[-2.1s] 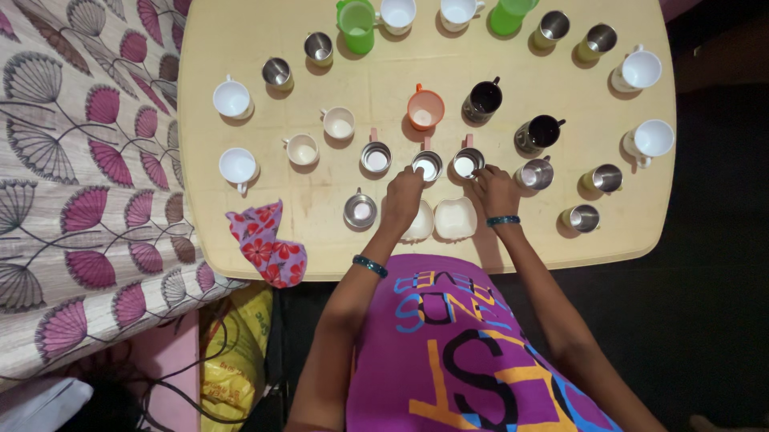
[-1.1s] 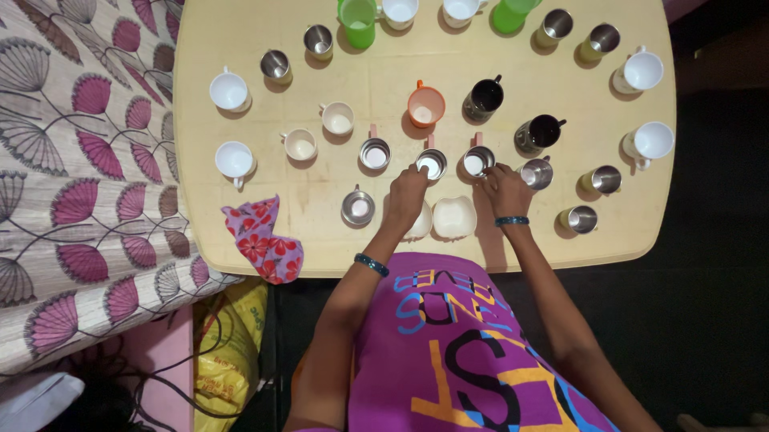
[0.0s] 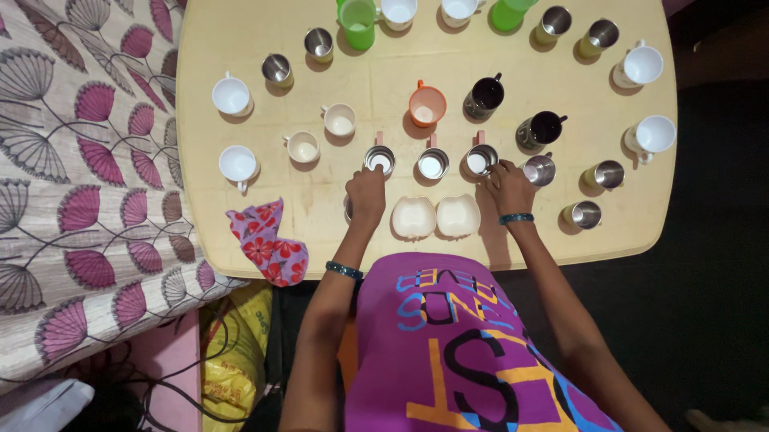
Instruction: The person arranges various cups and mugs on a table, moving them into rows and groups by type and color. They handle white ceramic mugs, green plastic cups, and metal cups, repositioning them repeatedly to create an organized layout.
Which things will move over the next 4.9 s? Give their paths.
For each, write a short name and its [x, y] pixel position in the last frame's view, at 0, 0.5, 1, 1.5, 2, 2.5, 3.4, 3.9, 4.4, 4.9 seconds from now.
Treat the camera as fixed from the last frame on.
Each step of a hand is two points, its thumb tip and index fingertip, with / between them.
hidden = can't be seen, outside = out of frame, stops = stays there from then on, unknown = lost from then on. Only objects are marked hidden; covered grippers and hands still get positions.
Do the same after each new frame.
cream cup: [340, 120] [340, 120] [340, 120] [340, 120] [324, 105] [233, 156] [362, 103] [484, 86] [476, 97] [475, 95]
black mug: [485, 96] [485, 96] [485, 96] [485, 96] [487, 87] [363, 90] [338, 113] stops
left hand: [374, 179]/[378, 175] [355, 181]/[347, 171] [340, 194]/[333, 195] [334, 138]/[336, 126] [330, 127]/[331, 119] [255, 168]/[247, 166] [355, 133]/[360, 123] [389, 107]/[394, 83] [298, 153]/[293, 161] [301, 157]/[292, 149]
right hand: [488, 179]/[491, 167] [554, 177]/[564, 172] [559, 170]/[572, 173] [496, 117]/[503, 105] [483, 109]/[487, 101] [370, 113]/[370, 104] [379, 104]/[384, 98] [499, 87]/[501, 91] [491, 97]/[496, 98] [384, 116]/[385, 100]

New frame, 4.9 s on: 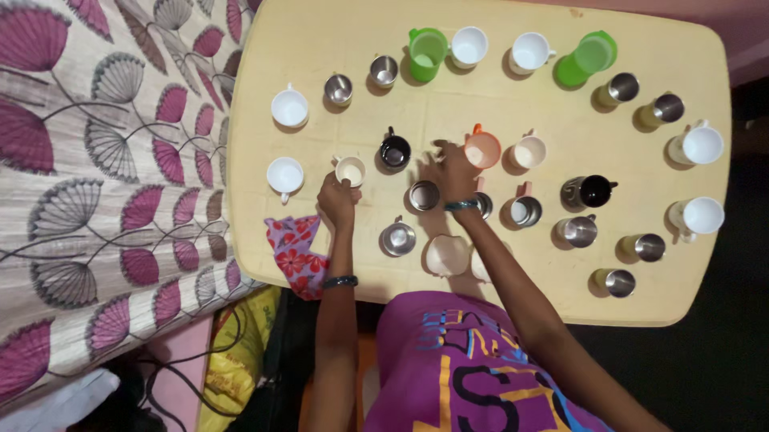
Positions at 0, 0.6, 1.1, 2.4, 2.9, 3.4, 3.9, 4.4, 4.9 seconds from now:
cream cup: [350, 172] [291, 209] [363, 159] [411, 146] stops
black mug: [394, 151] [350, 175] hidden [348, 181] stops
left hand: [345, 180]/[338, 171] [285, 218]/[275, 210] [353, 168]/[352, 156] [414, 176]/[402, 170] [407, 187]/[406, 187] [400, 187]/[399, 187] [398, 185]/[399, 184] [464, 212]/[451, 200] [459, 208]/[451, 191]
right hand: [437, 159]/[440, 143] [360, 168]/[358, 162] [384, 140]/[381, 141] [493, 200]/[498, 196] [479, 204]/[485, 200] [533, 211]/[542, 204] [532, 210]/[538, 203] [542, 228]/[548, 223] [527, 271]/[532, 265]

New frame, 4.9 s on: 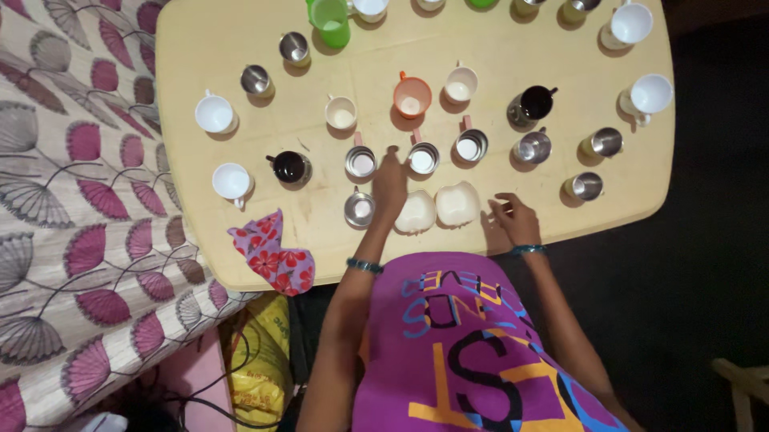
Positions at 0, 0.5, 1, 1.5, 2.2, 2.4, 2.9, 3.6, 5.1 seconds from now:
rounded steel cup: [532, 148] [532, 148] [535, 168] [519, 193] stops
purple cloth with red flowers: [272, 253] [272, 253] [272, 253] [272, 253] [272, 253] [272, 253] [272, 253] [275, 249] [464, 191]
left hand: [407, 163]/[396, 149] [388, 221]/[357, 188] [384, 226]/[355, 198] [381, 235]/[354, 205] [395, 228]/[363, 199] [399, 221]/[370, 193] [373, 233]/[341, 216] [292, 263]/[257, 271] [463, 179]/[447, 164]
right hand: [493, 205]/[498, 198] [552, 187]/[558, 173] [528, 188]/[534, 180] [520, 215]/[523, 203] [571, 197]/[598, 175] [560, 194]/[585, 164] [565, 193]/[581, 168] [546, 206]/[586, 178] [466, 224]/[475, 171]

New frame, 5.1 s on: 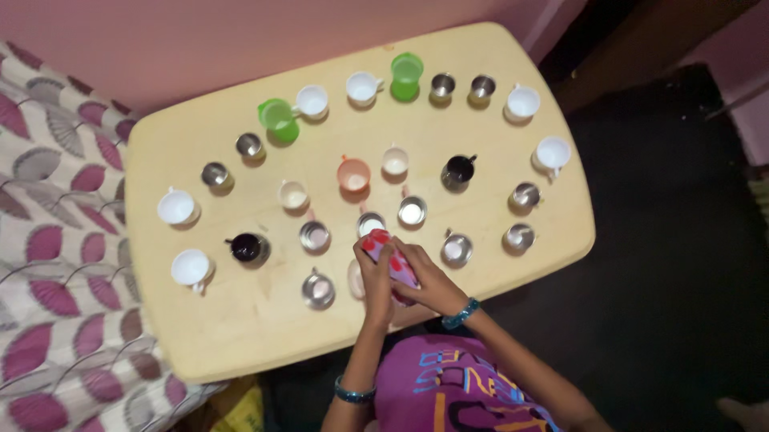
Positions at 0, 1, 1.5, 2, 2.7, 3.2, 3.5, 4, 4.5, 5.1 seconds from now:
purple cloth with red flowers: [389, 257] [343, 174] [229, 302] [231, 294] stops
orange plastic cup: [353, 176] [353, 176] [353, 176] [353, 176] [350, 178] [344, 164] stops
left hand: [386, 246]/[373, 234] [349, 160]/[336, 165] [231, 277]/[206, 302] [294, 205]/[259, 191] [291, 189]/[284, 168] [299, 192]/[286, 168] [296, 164]/[277, 145] [317, 112]/[318, 103] [325, 129]/[327, 122] [302, 117]/[297, 101]
right hand: [393, 287]/[393, 238] [432, 153]/[425, 146] [408, 132]/[403, 125] [367, 175]/[356, 144] [362, 202]/[339, 162] [358, 153]/[348, 116] [350, 138]/[340, 102] [365, 97]/[359, 95] [368, 109]/[361, 107] [380, 90]/[379, 74]

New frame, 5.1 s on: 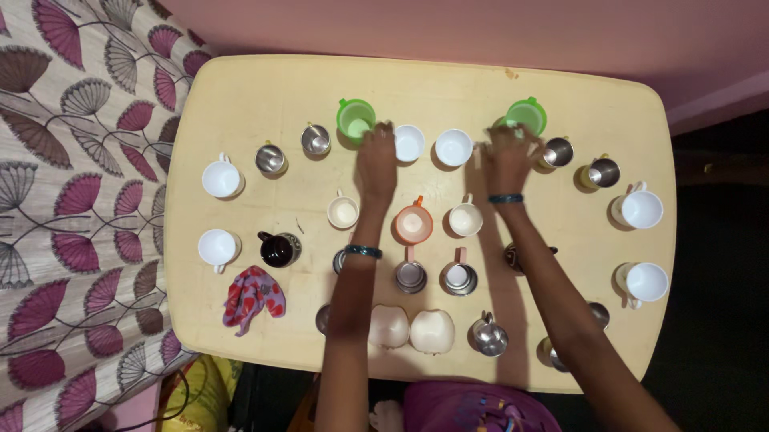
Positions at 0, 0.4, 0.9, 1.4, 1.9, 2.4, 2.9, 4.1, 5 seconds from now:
green plastic mug: [523, 121] [520, 131] [516, 141] [505, 130] stops
yellow-sided steel cup: [315, 140] [315, 140] [315, 140] [315, 140] [315, 140] [315, 140] [308, 133] [303, 156] [303, 156]
white mug: [221, 179] [221, 179] [221, 179] [221, 179] [221, 179] [221, 179] [221, 179] [200, 168] [209, 183]
white mug: [217, 247] [217, 247] [217, 247] [217, 247] [217, 247] [217, 247] [217, 247] [217, 247] [198, 235]
left hand: [385, 149]/[387, 130] [355, 147]/[360, 141] [363, 159]/[366, 151] [306, 151]/[307, 136] [284, 143]/[267, 144] [277, 166]/[267, 157] [263, 181]/[264, 168] [225, 192]/[209, 172] [198, 226]/[181, 221]
right hand: [483, 146]/[491, 131] [522, 153]/[519, 150] [511, 163]/[512, 156] [572, 155]/[572, 144] [594, 156]/[590, 145] [333, 154]/[326, 142] [318, 144]/[314, 140] [313, 157]/[319, 152] [295, 190]/[298, 185]

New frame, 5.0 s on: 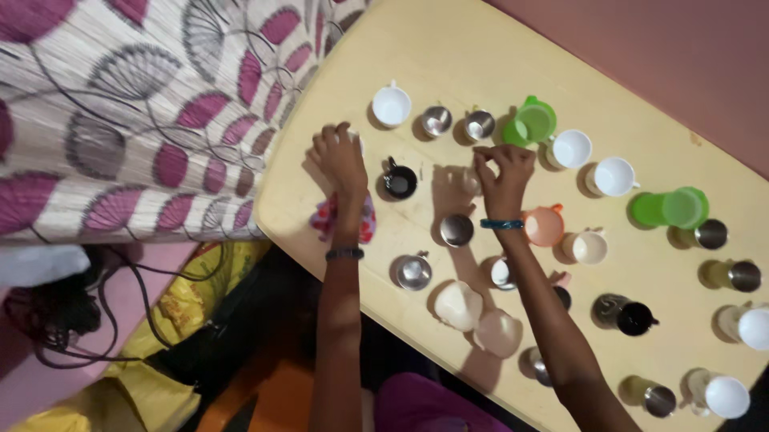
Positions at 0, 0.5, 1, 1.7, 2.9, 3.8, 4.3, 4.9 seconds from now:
white mug: [390, 106] [394, 110] [392, 108] [388, 115] [404, 118] [546, 192] stops
white mug: [350, 144] [367, 158] [361, 157] [358, 161] [363, 167] [512, 236] stops
white mug: [751, 328] [751, 328] [751, 328] [751, 328] [751, 328] [751, 328] outside outside
white mug: [722, 396] [722, 396] [722, 396] [722, 396] [722, 396] [744, 395] [765, 429] [757, 422]
left hand: [356, 136]/[346, 124] [348, 150]/[353, 144] [348, 142]/[353, 138] [349, 151]/[351, 142] [345, 172]/[340, 168] [735, 346]/[754, 341] outside [763, 401]/outside
right hand: [476, 157]/[480, 154] [407, 138]/[403, 128] [404, 131]/[400, 130] [405, 138]/[399, 136] [408, 157]/[410, 144] [712, 398]/outside [728, 419]/outside [722, 415]/outside

